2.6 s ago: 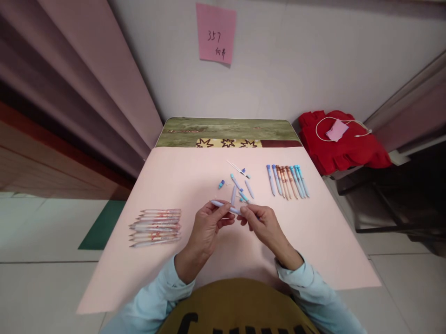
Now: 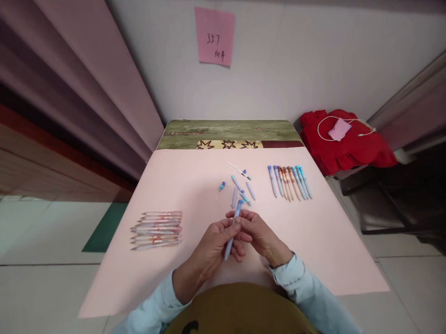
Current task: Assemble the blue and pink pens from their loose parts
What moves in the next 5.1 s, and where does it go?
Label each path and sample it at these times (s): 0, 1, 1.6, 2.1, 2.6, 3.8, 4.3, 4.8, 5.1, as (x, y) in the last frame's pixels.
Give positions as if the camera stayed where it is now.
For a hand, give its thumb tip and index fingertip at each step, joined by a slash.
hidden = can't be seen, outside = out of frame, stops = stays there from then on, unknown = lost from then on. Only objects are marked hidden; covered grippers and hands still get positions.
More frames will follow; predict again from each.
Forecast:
light blue pen: (233, 231) (235, 235) (236, 234) (232, 230) (223, 231) (229, 234) (231, 235) (231, 237) (231, 240)
blue pen cap: (221, 188) (221, 188) (221, 188) (221, 188) (221, 188) (245, 209) (244, 212) (246, 215) (245, 217)
left hand: (242, 222)/(245, 230) (240, 226)/(247, 234) (244, 237)/(236, 239) (237, 229)/(239, 233) (223, 227)/(225, 219) (234, 231)/(239, 215) (236, 233)/(240, 216) (236, 230)/(243, 222) (236, 232)/(244, 225)
right hand: (236, 218)/(230, 217) (240, 223)/(228, 224) (234, 226)/(238, 233) (232, 219)/(224, 223) (239, 184)/(235, 183) (246, 208)/(244, 206) (246, 212)/(243, 209) (247, 215)/(244, 211) (247, 218)/(243, 213)

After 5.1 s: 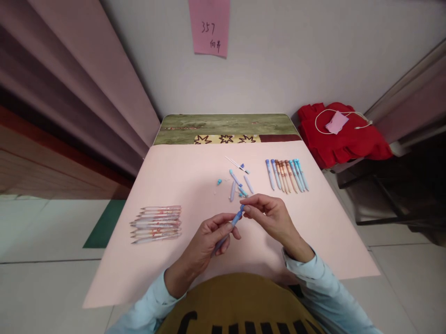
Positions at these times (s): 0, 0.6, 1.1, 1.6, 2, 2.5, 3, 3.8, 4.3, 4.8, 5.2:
light blue pen: (229, 231) (229, 220) (232, 208) (259, 176) (261, 171) stops
blue pen cap: (242, 209) (229, 195) (227, 187) (257, 163) stops
lavender pen grip section: (248, 184) (248, 184) (248, 184) (248, 184) (248, 184) (248, 184) (248, 184) (247, 183) (251, 178) (228, 189) (197, 177)
left hand: (234, 223)/(241, 217) (230, 208)/(232, 207) (236, 199)/(231, 197) (220, 212)/(222, 208) (221, 211)/(222, 209) (221, 212)/(223, 210) (223, 211)/(224, 209) (214, 175)/(210, 171) (225, 185)/(224, 185) (230, 189)/(230, 189) (197, 174)/(203, 175)
right hand: (243, 209)/(240, 205) (245, 207)/(244, 202) (235, 220)/(237, 221) (265, 182)/(264, 183) (266, 178)/(265, 179) (264, 177)/(262, 179) (259, 186)/(257, 190) (253, 188)/(253, 191) (254, 188)/(253, 191) (236, 200)/(236, 197) (251, 174)/(249, 176)

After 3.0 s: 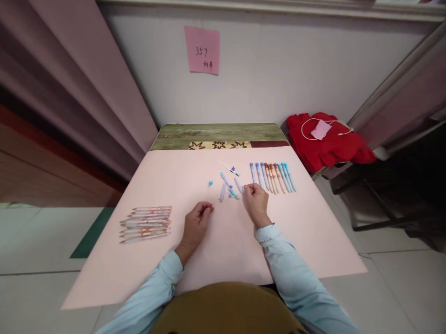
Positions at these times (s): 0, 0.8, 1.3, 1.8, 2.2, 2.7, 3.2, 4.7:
lavender pen grip section: (238, 186) (236, 185) (239, 179) (216, 188) (189, 178) (189, 177) (191, 177) (197, 181)
blue pen cap: (231, 187) (231, 187) (231, 187) (231, 187) (231, 187) (231, 187) (231, 187) (245, 173)
left hand: (211, 209)/(213, 208) (203, 175)/(201, 172) (214, 184)/(214, 185) (218, 188)/(218, 189) (188, 174)/(194, 176) (190, 174)/(194, 175) (193, 174)/(195, 176) (204, 178)/(202, 180)
right hand: (247, 187)/(246, 191) (242, 189)/(242, 192) (243, 188)/(242, 191) (225, 199)/(225, 197) (240, 176)/(239, 177) (235, 172)/(234, 172) (236, 174)/(235, 174) (249, 173)/(247, 175)

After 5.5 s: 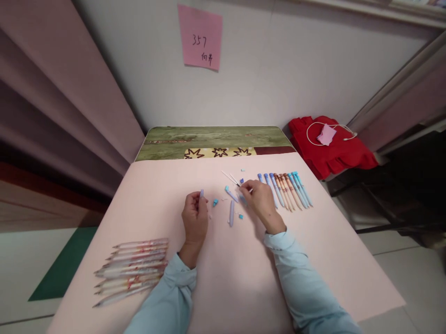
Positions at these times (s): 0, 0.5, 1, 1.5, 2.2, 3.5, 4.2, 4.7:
lavender pen grip section: (202, 198) (203, 201) (212, 204) (211, 202) (206, 202) (199, 201) (205, 206) (207, 207)
lavender pen barrel: (233, 197) (232, 188) (235, 188) (263, 180) (232, 195) (215, 199) (216, 214) (220, 214)
left hand: (204, 197)/(204, 196) (208, 198)/(206, 197) (212, 199)/(216, 197) (210, 196)/(213, 194) (216, 200)/(218, 198) (210, 197)/(208, 194) (217, 202)/(218, 203) (220, 208)/(221, 204)
right hand: (244, 188)/(243, 190) (229, 190)/(231, 190) (236, 185)/(235, 179) (267, 172)/(269, 175) (236, 187)/(236, 188) (229, 190)/(230, 189) (225, 193)/(227, 193) (225, 195)/(226, 194)

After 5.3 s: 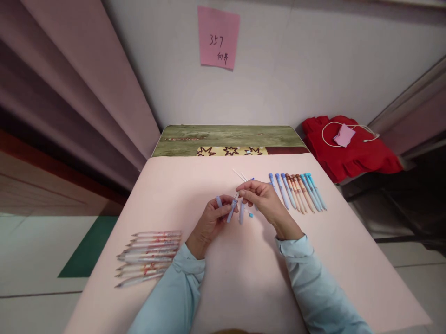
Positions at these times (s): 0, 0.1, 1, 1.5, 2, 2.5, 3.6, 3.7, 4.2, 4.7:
lavender pen grip section: (220, 203) (220, 203) (219, 203) (217, 201) (218, 201) (216, 207) (224, 221) (225, 222) (228, 222) (232, 229)
lavender pen barrel: (231, 211) (231, 211) (231, 212) (227, 209) (230, 208) (235, 213) (242, 230) (242, 230) (244, 232) (249, 233)
small pale blue clicker piece: (249, 153) (249, 153) (249, 153) (244, 152) (264, 187) (267, 206) hidden hidden hidden hidden
left hand: (233, 206)/(234, 202) (232, 206)/(234, 202) (232, 208)/(232, 202) (229, 205)/(230, 199) (230, 202)/(232, 196) (233, 206)/(230, 200) (240, 219)/(239, 213) (240, 219)/(239, 213) (244, 224)/(239, 219) (253, 236)/(249, 228)
right hand: (239, 192)/(237, 192) (238, 193)/(237, 192) (246, 183)/(245, 185) (248, 154)/(244, 154) (263, 186)/(263, 184) (269, 208)/(265, 201) (266, 212)/(262, 211) (264, 214)/(259, 213) (258, 217)/(257, 218) (269, 215)/(267, 212)

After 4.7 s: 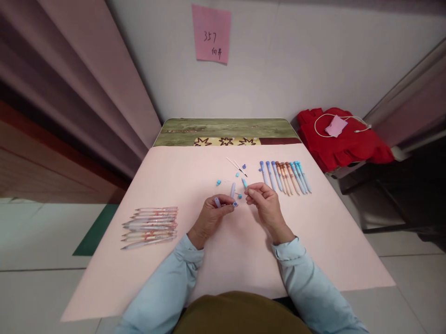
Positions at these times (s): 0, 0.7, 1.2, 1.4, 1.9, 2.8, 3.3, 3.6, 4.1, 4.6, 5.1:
lavender pen grip section: (217, 202) (219, 203) (217, 204) (216, 222) (223, 228) (229, 191) (230, 193) (230, 194) (231, 194) (230, 194) (217, 187)
lavender pen barrel: (230, 203) (234, 207) (228, 245) (228, 245) (234, 231) (243, 193) (245, 196) (245, 197) (245, 198) (245, 197) (232, 187)
left hand: (235, 208)/(232, 202) (236, 209)/(234, 208) (234, 201)/(232, 202) (233, 228)/(233, 223) (237, 230)/(238, 229) (243, 190)/(247, 189) (246, 194)/(249, 195) (246, 195)/(249, 195) (246, 196)/(250, 196) (246, 195)/(250, 195) (231, 185)/(233, 185)
right hand: (249, 190)/(249, 189) (244, 198)/(242, 196) (251, 187)/(249, 187) (253, 186)/(252, 186) (260, 182)/(260, 184) (253, 183)/(253, 182) (254, 183)/(251, 185) (253, 185)/(249, 186) (253, 187)/(250, 189) (255, 186)/(251, 187) (259, 183)/(255, 186)

